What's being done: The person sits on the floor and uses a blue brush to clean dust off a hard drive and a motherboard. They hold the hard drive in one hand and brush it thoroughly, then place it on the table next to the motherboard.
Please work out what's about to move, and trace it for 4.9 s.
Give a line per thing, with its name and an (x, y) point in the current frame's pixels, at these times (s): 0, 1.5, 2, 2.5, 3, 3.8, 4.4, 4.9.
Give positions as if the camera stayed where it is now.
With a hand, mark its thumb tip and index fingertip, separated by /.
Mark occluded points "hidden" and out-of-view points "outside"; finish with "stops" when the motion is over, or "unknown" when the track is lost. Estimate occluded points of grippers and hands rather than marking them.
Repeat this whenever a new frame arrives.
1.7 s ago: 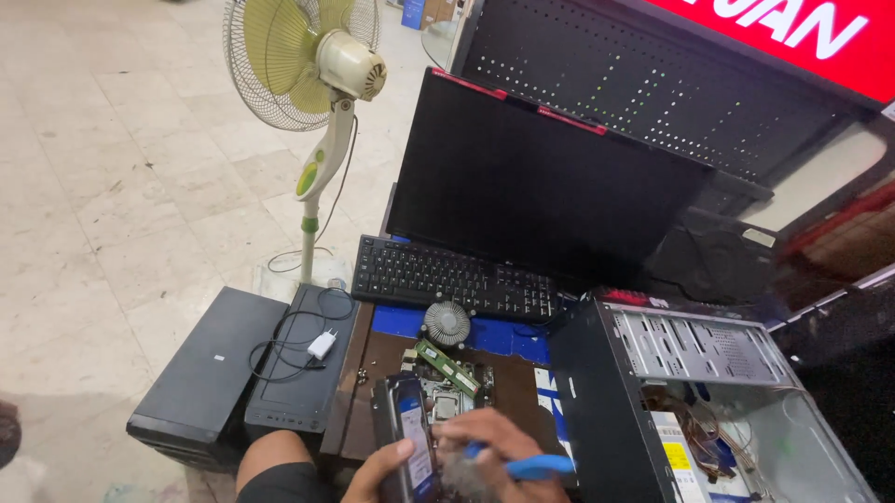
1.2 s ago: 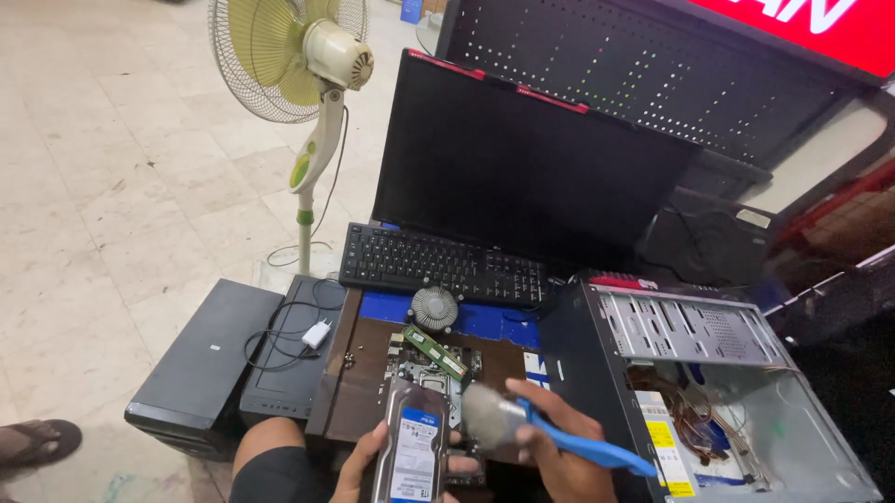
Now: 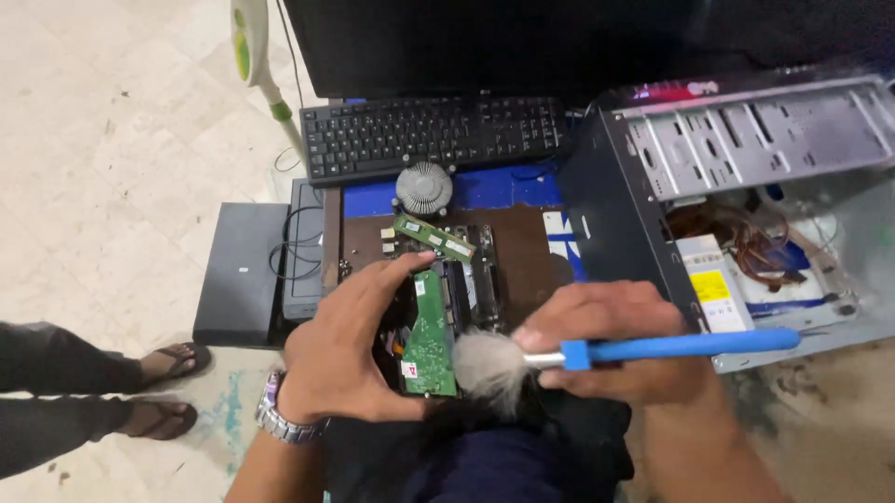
hard drive with blue label: (417, 333) (432, 352) (428, 321) (424, 276) (450, 308) (510, 326) (500, 322) (444, 325)
blue-handled brush: (601, 354) (556, 335) (568, 321) (545, 336) (565, 283) (633, 329) (618, 334) (537, 346)
left hand: (442, 399)/(429, 257) (399, 332)/(468, 327) (394, 315)/(428, 277) (377, 268)/(438, 227) (410, 298)/(456, 281) (490, 326)/(539, 293) (488, 336)/(518, 286) (388, 307)/(474, 295)
right hand: (547, 363)/(539, 320) (515, 332)/(511, 300) (519, 327)/(509, 305) (512, 325)/(504, 307) (510, 284)/(509, 253) (577, 309)/(583, 286) (561, 314)/(565, 313) (501, 324)/(500, 302)

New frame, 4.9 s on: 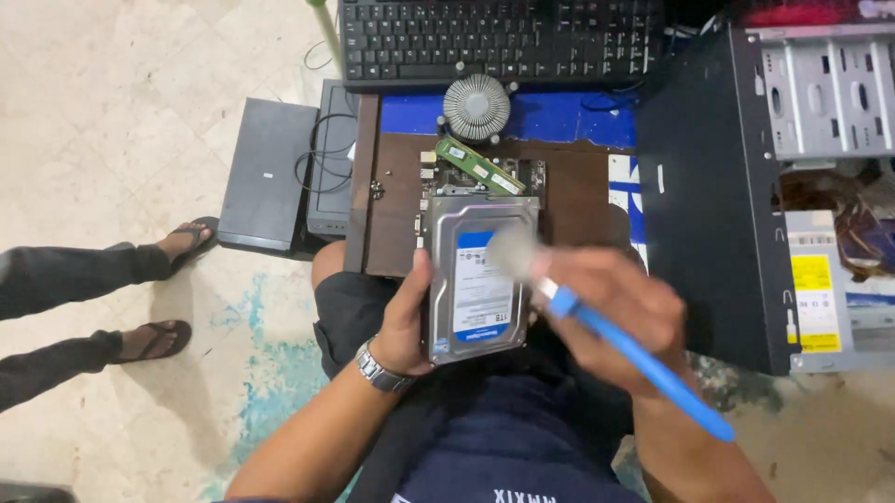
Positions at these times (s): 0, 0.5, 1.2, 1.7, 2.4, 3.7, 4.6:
hard drive with blue label: (480, 278) (479, 275) (481, 271) (470, 288) (462, 286) (457, 271) (470, 269)
blue-handled brush: (590, 321) (621, 260) (692, 309) (679, 230) (606, 265) (608, 310) (610, 320)
left hand: (419, 251)/(517, 246) (421, 245)/(509, 245) (482, 349)/(496, 220) (452, 359)/(489, 225) (452, 347)/(479, 224) (434, 240)/(474, 240) (456, 221)/(492, 283)
right hand: (549, 289)/(554, 264) (569, 248)/(572, 223) (593, 311)/(583, 275) (601, 245)/(595, 210) (543, 259)/(542, 229) (582, 304)/(548, 304) (546, 301)/(535, 275)

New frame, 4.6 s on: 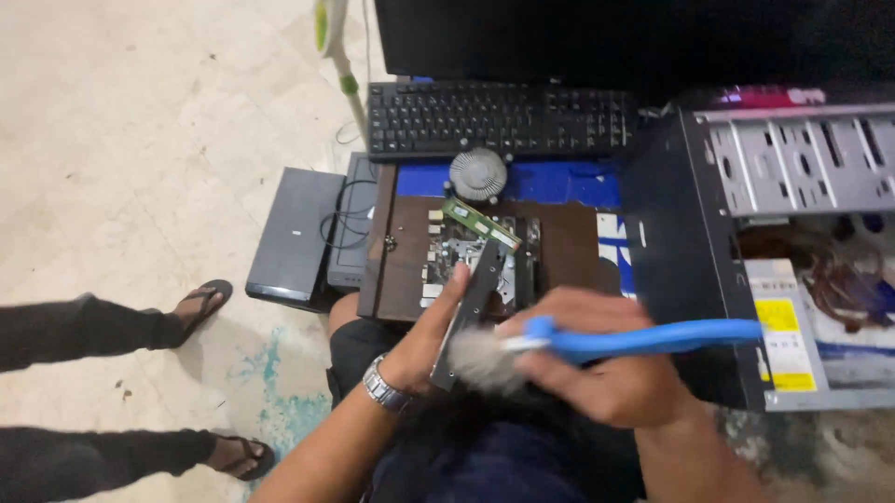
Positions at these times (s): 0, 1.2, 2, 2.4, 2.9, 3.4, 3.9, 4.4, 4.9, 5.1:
hard drive with blue label: (470, 310) (450, 316) (430, 317) (446, 324) (465, 324) (446, 315) (465, 326) (456, 273) stops
blue-handled brush: (580, 344) (569, 324) (567, 325) (597, 328) (568, 368) (604, 329) (645, 302) (519, 345) (534, 330) (521, 352)
left hand: (458, 269)/(490, 322) (438, 284)/(493, 290) (413, 290)/(468, 264) (404, 288)/(483, 271) (427, 307)/(441, 282) (400, 276)/(450, 278) (432, 289)/(460, 297) (453, 297)/(447, 266) (447, 293)/(442, 261) (450, 291)/(442, 258)
right hand: (526, 327)/(518, 307) (547, 329)/(528, 310) (528, 336)/(520, 309) (556, 330)/(551, 300) (550, 338)/(542, 303) (568, 321)/(565, 292) (586, 306)/(583, 274) (510, 332)/(497, 306) (525, 334)/(496, 305) (520, 344)/(490, 312)

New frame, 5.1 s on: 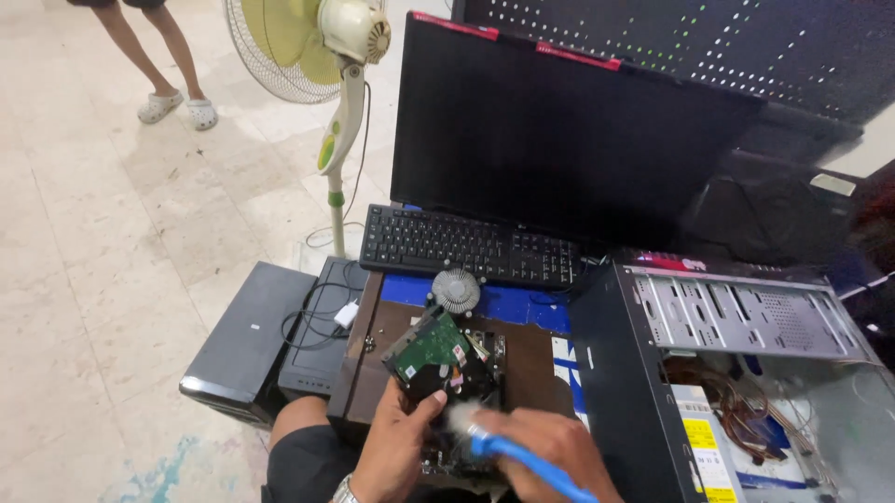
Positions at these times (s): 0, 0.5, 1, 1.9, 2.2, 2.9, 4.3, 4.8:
hard drive with blue label: (441, 372) (449, 376) (460, 379) (463, 376) (472, 357) (461, 363) (459, 376) (426, 370)
blue-handled brush: (503, 449) (548, 414) (524, 387) (602, 399) (634, 367) (640, 326) (618, 398) (578, 420)
left hand: (441, 386)/(431, 356) (454, 393)/(443, 360) (461, 411)/(455, 368) (449, 386)/(449, 335) (460, 370)/(459, 329) (451, 366)/(446, 323) (447, 378)/(431, 312) (416, 370)/(390, 314)
right hand: (502, 441)/(477, 408) (507, 409)/(509, 373) (492, 399)/(495, 368) (542, 389)/(562, 402) (583, 343)/(589, 364) (585, 312)/(585, 336) (563, 391)/(565, 406) (532, 424)/(566, 443)

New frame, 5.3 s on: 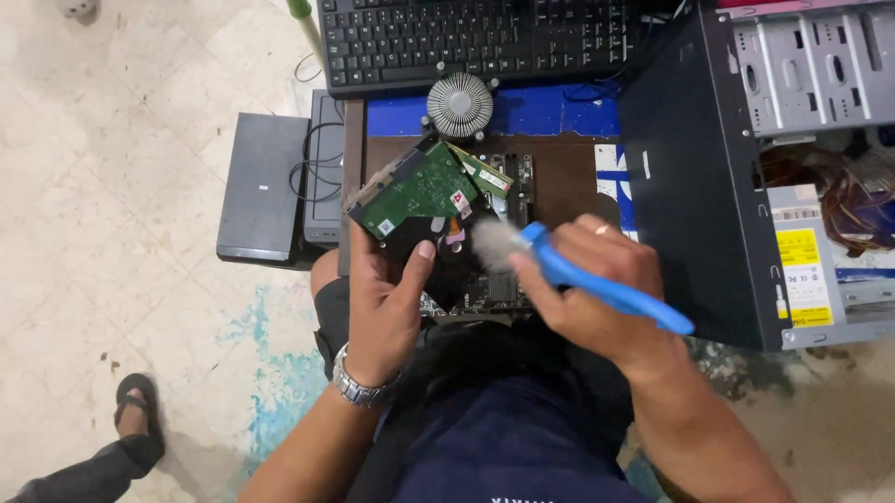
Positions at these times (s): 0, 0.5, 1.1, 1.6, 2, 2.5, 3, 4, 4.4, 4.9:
hard drive with blue label: (425, 224) (437, 226) (431, 217) (412, 202) (464, 216) (446, 219) (443, 247) (399, 269) (373, 288) (398, 268)
blue-handled brush: (566, 272) (616, 259) (520, 332) (606, 287) (500, 300) (651, 242) (652, 246) (588, 163) (443, 31) (450, 73)
left hand: (424, 242)/(386, 186) (434, 247)/(394, 194) (421, 241)/(386, 198) (407, 237)/(366, 198) (418, 252)/(406, 204) (412, 236)/(399, 194) (384, 214)/(441, 202) (346, 236)/(419, 210) (321, 263)/(405, 233) (345, 239)/(430, 220)
right hand: (517, 255)/(548, 283) (557, 222)/(588, 269) (486, 297)/(519, 320) (538, 270)/(572, 297) (456, 278)/(495, 302) (558, 245)/(583, 271) (622, 212)/(651, 161) (586, 205)/(597, 166) (480, 73)/(471, 52) (452, 257)/(471, 174)

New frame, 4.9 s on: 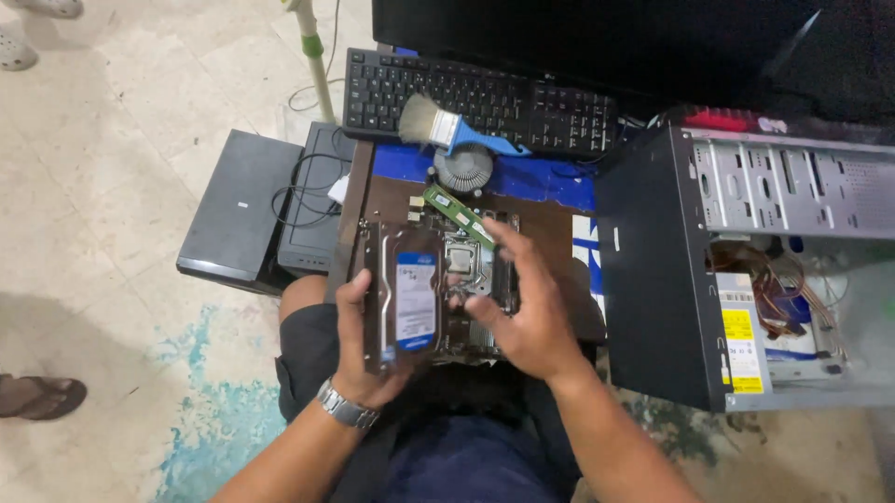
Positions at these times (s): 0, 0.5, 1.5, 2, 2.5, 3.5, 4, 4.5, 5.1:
hard drive with blue label: (406, 298) (530, 290) (563, 247) stops
left hand: (364, 264)/(440, 257) (518, 291)/(504, 244) (417, 321)/(421, 277) (417, 293)/(422, 271) (478, 286)/(462, 284) (341, 247)/(334, 228) (351, 259)/(344, 236) stops
right hand: (467, 293)/(486, 221) (507, 335)/(548, 262) (528, 272)/(571, 237) (532, 282)/(572, 244) (549, 283)/(573, 257) unknown

